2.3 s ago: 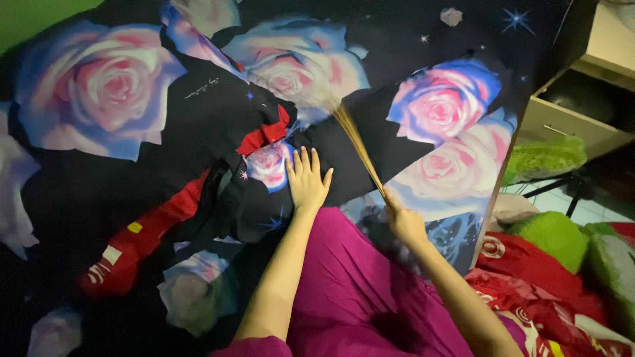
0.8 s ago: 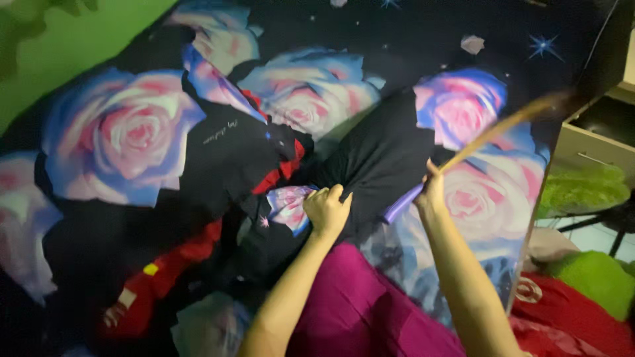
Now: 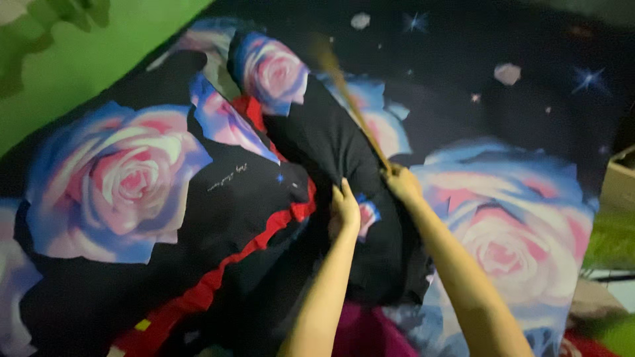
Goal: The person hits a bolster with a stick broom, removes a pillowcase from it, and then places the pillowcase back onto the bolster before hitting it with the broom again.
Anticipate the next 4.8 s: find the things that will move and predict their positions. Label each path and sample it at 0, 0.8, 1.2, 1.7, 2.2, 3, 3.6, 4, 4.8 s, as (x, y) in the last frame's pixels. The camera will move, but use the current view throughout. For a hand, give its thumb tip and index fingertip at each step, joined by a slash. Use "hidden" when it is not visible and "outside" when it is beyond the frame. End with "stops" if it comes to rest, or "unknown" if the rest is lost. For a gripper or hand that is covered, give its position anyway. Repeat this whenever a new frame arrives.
stick broom with purple handle: (363, 124) (457, 113) (438, 144) (398, 192) (352, 182) outside stops
black rose-print bolster: (332, 159) (338, 131) (340, 125) outside stops
beige bolster: hidden hidden hidden hidden hidden (504, 233) (479, 267) (448, 278) outside
black rose-print pillowcase: hidden hidden hidden hidden outside (519, 229) (498, 260) (478, 275) outside
left hand: (345, 179)/(339, 180) (418, 174)/(371, 161) (411, 206)/(396, 176) (408, 226)/(396, 208) (416, 225)/(409, 204) (389, 260)/(383, 242) (387, 310)/(381, 290) (395, 317)/(383, 300) (353, 321)/(355, 290)
right hand: (382, 170)/(386, 166) (442, 166)/(436, 165) (430, 207)/(440, 186) (430, 231)/(434, 211) (424, 212)/(431, 192) (464, 242)/(492, 233) (453, 293)/(474, 296) (420, 310)/(431, 303) outside/(441, 354)

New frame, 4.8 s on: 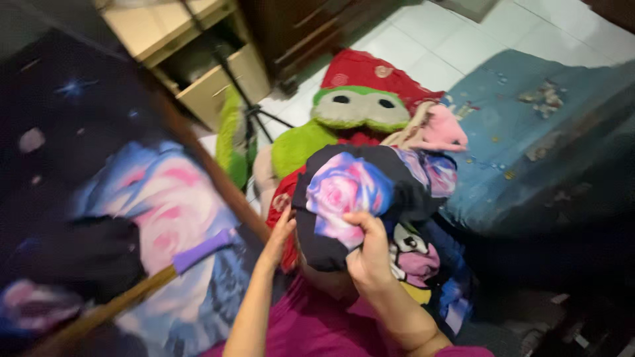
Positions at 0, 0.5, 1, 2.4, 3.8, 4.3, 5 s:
beige bolster: (342, 233) (325, 259) (361, 221) (306, 235) (268, 236) (277, 224) (275, 223)
black rose-print pillowcase: (367, 193) (409, 198) (473, 210) (417, 269) (412, 250) (431, 253) (432, 249)
left hand: (292, 220)/(293, 200) (290, 225)/(294, 234) (340, 187)/(344, 185) (246, 178)/(247, 190) (227, 176)/(226, 197) (161, 172)/(186, 188) (136, 183)/(176, 188)
right hand: (350, 216)/(350, 206) (374, 190)/(368, 187) (390, 243)/(395, 190) (381, 215)/(396, 208) (442, 208)/(442, 220) (431, 200)/(434, 199) (399, 200)/(396, 190)

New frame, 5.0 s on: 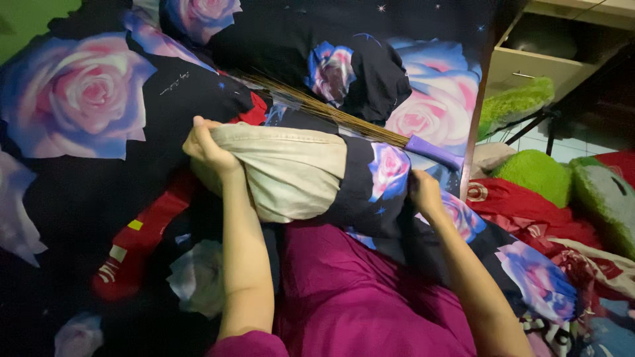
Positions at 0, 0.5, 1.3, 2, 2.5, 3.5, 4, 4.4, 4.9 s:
beige bolster: (303, 174) (295, 156) (325, 176) (313, 202) (305, 203) (314, 208) (314, 206) (368, 170) (364, 160)
black rose-print pillowcase: (442, 223) (460, 244) (476, 249) stops
left hand: (195, 119)/(224, 133) (149, 125)/(160, 123) (248, 142)/(266, 141) (389, 148)/(365, 144) (410, 180)/(398, 179) (430, 169)/(420, 171) (427, 181)/(425, 167) (394, 219)/(397, 170) (387, 188)/(420, 155)
right hand: (414, 182)/(412, 173) (457, 210)/(462, 208) (424, 137)/(442, 127) (418, 154)/(418, 164) (423, 192)/(435, 170) (441, 195)/(462, 181) (431, 176)/(427, 175) (534, 124)/(522, 133) (496, 184)/(490, 175)

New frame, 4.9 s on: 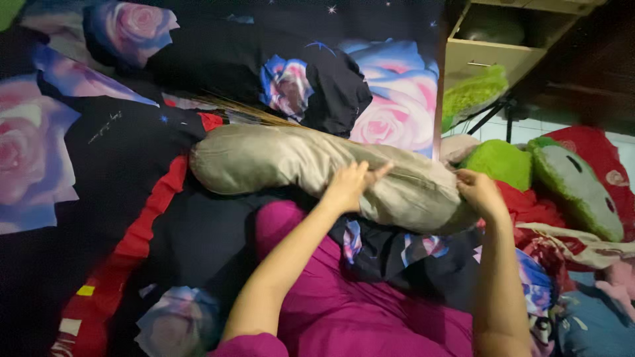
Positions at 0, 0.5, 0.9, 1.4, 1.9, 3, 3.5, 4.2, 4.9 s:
stick broom with purple handle: (273, 119) (327, 132) (344, 97) (477, 89) (489, 127) (303, 132) (316, 137) (317, 143) (353, 114)
beige bolster: (332, 174) (337, 172) (339, 166) (328, 149) stops
left hand: (359, 199)/(388, 162) (367, 210)/(376, 180) (370, 189)/(374, 157) (386, 178)/(385, 146) (335, 178)/(324, 147) (363, 175)/(361, 161) (346, 155)/(360, 156) (362, 171)/(363, 156) (353, 171)/(351, 155)
right hand: (464, 180)/(458, 171) (371, 149)/(373, 137) (403, 115)/(405, 113) (444, 158)/(455, 147) (436, 174)/(438, 172) (368, 187)/(372, 194) (371, 202)/(361, 199) (356, 206)/(367, 181) (391, 184)/(389, 155)

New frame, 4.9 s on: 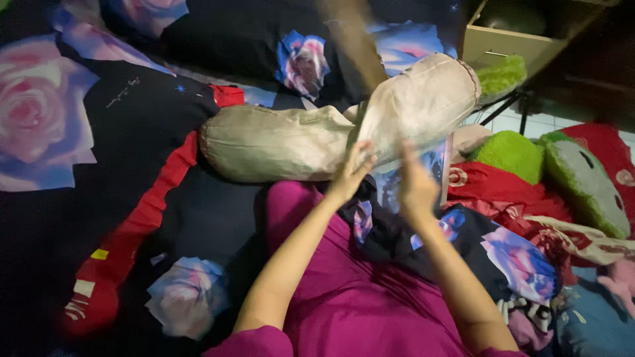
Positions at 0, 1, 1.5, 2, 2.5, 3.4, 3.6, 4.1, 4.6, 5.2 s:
stick broom with purple handle: (382, 99) (450, 119) (401, 123) (407, 113) (419, 105) (457, 106) (456, 135) (327, 153) (315, 155) (410, 42)
beige bolster: (342, 134) (341, 144) (343, 145) (352, 145) (349, 144) (347, 145) (346, 148) (346, 145) (346, 139) (351, 143)
left hand: (372, 160)/(369, 144) (301, 155)/(277, 140) (297, 164)/(273, 149) (308, 163)/(286, 147) (316, 159)/(301, 135) (313, 159)/(301, 144) (314, 160)/(301, 144) (309, 156)/(289, 138) (311, 153)/(290, 134) (294, 124)/(297, 95)
right hand: (409, 174)/(410, 145) (438, 172)/(447, 147) (390, 167)/(399, 146) (401, 168)/(409, 143) (421, 171)/(425, 142) (451, 176)/(461, 149) (449, 179)/(457, 159) (379, 201)/(374, 187) (367, 199)/(360, 184) (422, 84)/(436, 64)

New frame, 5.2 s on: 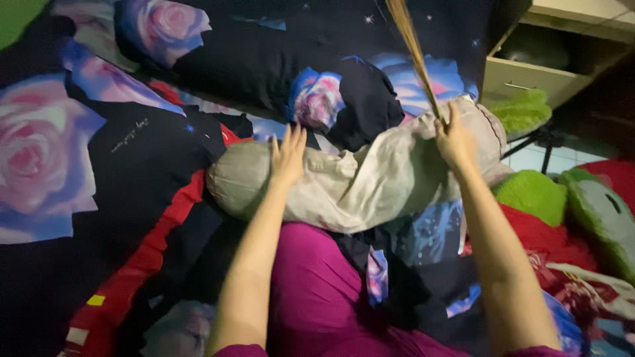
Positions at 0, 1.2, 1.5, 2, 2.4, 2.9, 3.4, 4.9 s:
stick broom with purple handle: (425, 79) (563, 87) (514, 131) (471, 154) (386, 177) (339, 212) (373, 238) (391, 177)
beige bolster: (359, 183) (366, 134) (369, 185) (363, 194) (356, 194) (359, 195) (362, 202) (361, 193)
left hand: (301, 158)/(304, 129) (277, 146)/(271, 150) (312, 217)/(309, 215) (353, 219)/(343, 184) (346, 219)/(335, 187) (332, 212)/(324, 215) (319, 222)/(297, 209) (357, 213)/(351, 186)
right hand: (436, 123)/(452, 103) (532, 120)/(517, 132) (488, 187)/(485, 197) (464, 219)/(466, 226) (422, 239)/(427, 237) (401, 255)/(402, 251) (378, 243)/(379, 242) (435, 249)/(423, 225)

